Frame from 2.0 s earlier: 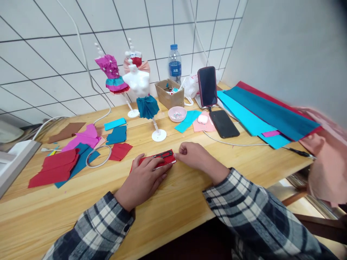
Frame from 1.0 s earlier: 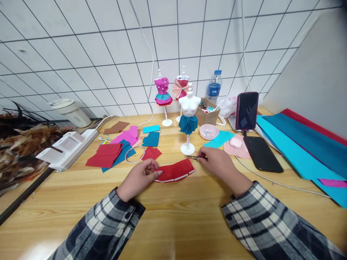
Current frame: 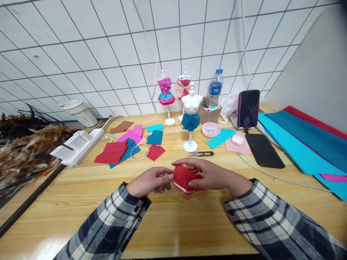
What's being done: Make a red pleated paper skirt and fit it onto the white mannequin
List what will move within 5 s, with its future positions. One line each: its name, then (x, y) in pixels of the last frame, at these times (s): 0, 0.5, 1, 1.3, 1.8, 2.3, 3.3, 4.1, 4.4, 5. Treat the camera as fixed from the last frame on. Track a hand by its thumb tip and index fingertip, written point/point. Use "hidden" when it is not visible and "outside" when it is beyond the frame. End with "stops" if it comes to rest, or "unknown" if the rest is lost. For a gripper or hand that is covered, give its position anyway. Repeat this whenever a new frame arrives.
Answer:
red paper strip: (184, 178) (185, 166) (180, 160) (176, 159) (175, 164) (174, 165) (170, 168) stops
white tape backing strip: (179, 187) (174, 172) (177, 170) (174, 169) (175, 165) hidden hidden hidden hidden hidden
left hand: (176, 175)/(176, 178) (169, 165)/(164, 171) (176, 165)/(175, 170) (171, 163)/(173, 165) (173, 171)/(172, 167) (178, 172)/(180, 173) (178, 172)/(177, 178) (177, 172)/(173, 177) (177, 172)/(175, 179) (178, 174)/(178, 176)
right hand: (190, 186)/(173, 166) (194, 171)/(184, 153) (181, 172)/(177, 166) (185, 169)/(175, 167) (187, 163)/(182, 159) (180, 170)/(179, 170) (181, 171)/(180, 173) (179, 174)/(175, 174) (180, 174)/(177, 174) (180, 170)/(180, 172)

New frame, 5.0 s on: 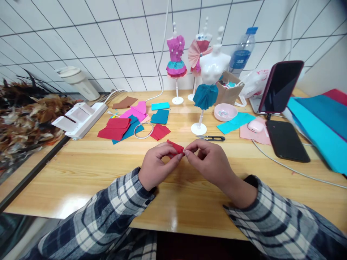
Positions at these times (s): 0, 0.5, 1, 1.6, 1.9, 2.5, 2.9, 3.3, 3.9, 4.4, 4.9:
red paper strip: (176, 148) (178, 130) (172, 125) (168, 131) (167, 134) (186, 138) (195, 153) (191, 153) stops
white tape backing strip: hidden (190, 136) (249, 106) (236, 80) hidden hidden hidden hidden hidden hidden hidden
white tape backing strip: hidden hidden hidden hidden hidden (199, 145) (206, 156) (206, 158) (207, 160) (206, 160) hidden
left hand: (184, 156)/(183, 159) (157, 141)/(162, 141) (145, 135)/(148, 136) (154, 142)/(153, 144) (152, 145)/(153, 146) (160, 148)/(169, 144) (164, 151)/(154, 154) (182, 172)/(188, 162) (176, 158)/(178, 159) (185, 163)/(187, 160) (182, 156)/(182, 156)
right hand: (187, 152)/(185, 154) (200, 134)/(200, 139) (251, 103)/(250, 107) (240, 80)/(235, 76) (225, 118)/(216, 113) (209, 146)/(203, 130) (211, 156)/(209, 138) (205, 160)/(200, 159) (201, 162)/(202, 161) (203, 160)/(202, 161) (204, 159)/(203, 159)

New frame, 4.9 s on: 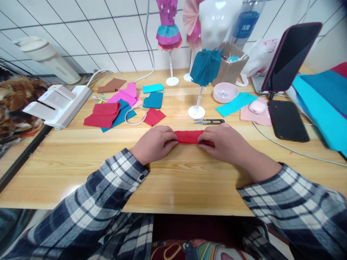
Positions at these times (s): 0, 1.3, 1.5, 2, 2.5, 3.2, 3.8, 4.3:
red paper strip: (188, 136) (186, 135) (187, 135) (187, 133) (193, 134) (202, 118) (185, 125) (194, 143)
left hand: (178, 141)/(178, 142) (177, 136)/(171, 135) (175, 135)/(169, 130) (195, 165)/(194, 141) (199, 167)/(197, 141) (196, 155)/(192, 164) (191, 137)/(194, 139) (191, 149)/(195, 149)
right hand: (201, 144)/(201, 144) (198, 140)/(201, 142) (199, 139)/(201, 142) (199, 138)/(199, 141) (205, 139)/(207, 141) (212, 124)/(212, 128) (191, 139)/(193, 143) (198, 143)/(185, 135)

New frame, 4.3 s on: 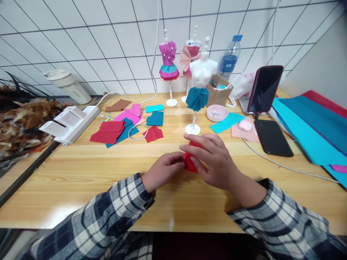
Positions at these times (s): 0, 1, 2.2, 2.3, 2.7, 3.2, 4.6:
red paper strip: (191, 159) (191, 173) (190, 160) (190, 160) (189, 166) (188, 163) (187, 160)
left hand: (188, 164)/(193, 164) (186, 163)/(185, 166) (185, 163)/(187, 165) (186, 163)/(187, 165) (184, 161)/(184, 164) (182, 160)/(183, 164) (180, 161)/(180, 167)
right hand: (195, 158)/(183, 152) (191, 163)/(189, 166) (190, 160)/(189, 162) (190, 160)/(189, 163) (188, 160)/(187, 162) (187, 160)/(183, 160) (186, 161)/(183, 161)

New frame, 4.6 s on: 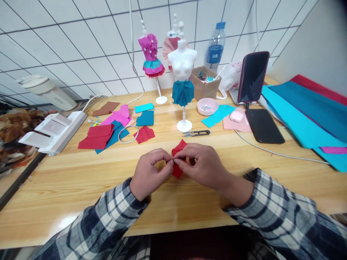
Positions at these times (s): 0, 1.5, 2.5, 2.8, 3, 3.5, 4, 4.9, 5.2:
red paper strip: (178, 159) (180, 157) (178, 162) (177, 162) (178, 163) (175, 163) (168, 158) (170, 164) (171, 164)
white tape backing strip: hidden hidden (177, 153) (183, 146) (186, 144) (190, 139) (228, 61) hidden hidden
left hand: (172, 161)/(172, 167) (173, 160)/(173, 166) (171, 158)/(170, 164) (169, 159)/(166, 164) (170, 160)/(167, 164) (167, 158)/(165, 161) (151, 157)/(153, 160) (155, 156)/(159, 158) (158, 157)/(160, 158)
right hand: (177, 160)/(174, 160) (177, 160)/(174, 159) (184, 151)/(183, 153) (190, 144)/(189, 145) (193, 143)/(191, 142) (198, 138)/(197, 138) (223, 69)/(222, 73) (179, 162)/(173, 151) (184, 159)/(181, 155)

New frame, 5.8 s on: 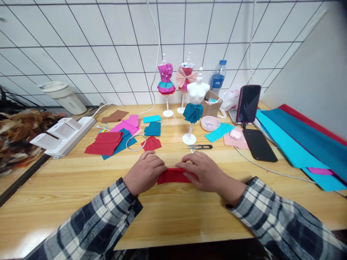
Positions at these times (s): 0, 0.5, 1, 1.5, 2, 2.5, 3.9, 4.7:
red paper strip: (176, 176) (175, 176) (177, 176) (173, 176) (171, 175) (178, 176) (184, 165) (186, 171)
left hand: (163, 169)/(168, 171) (162, 170)/(170, 170) (163, 172)/(170, 172) (164, 169)/(167, 167) (161, 167)/(164, 168) (160, 166)/(163, 167) (180, 158)/(176, 148) (179, 162)/(177, 164)
right hand: (186, 173)/(177, 166) (186, 172)/(175, 169) (187, 172)/(176, 166) (182, 175)/(173, 168) (178, 177)/(170, 172) (190, 172)/(182, 171) (183, 155)/(181, 156) (183, 160)/(181, 162)

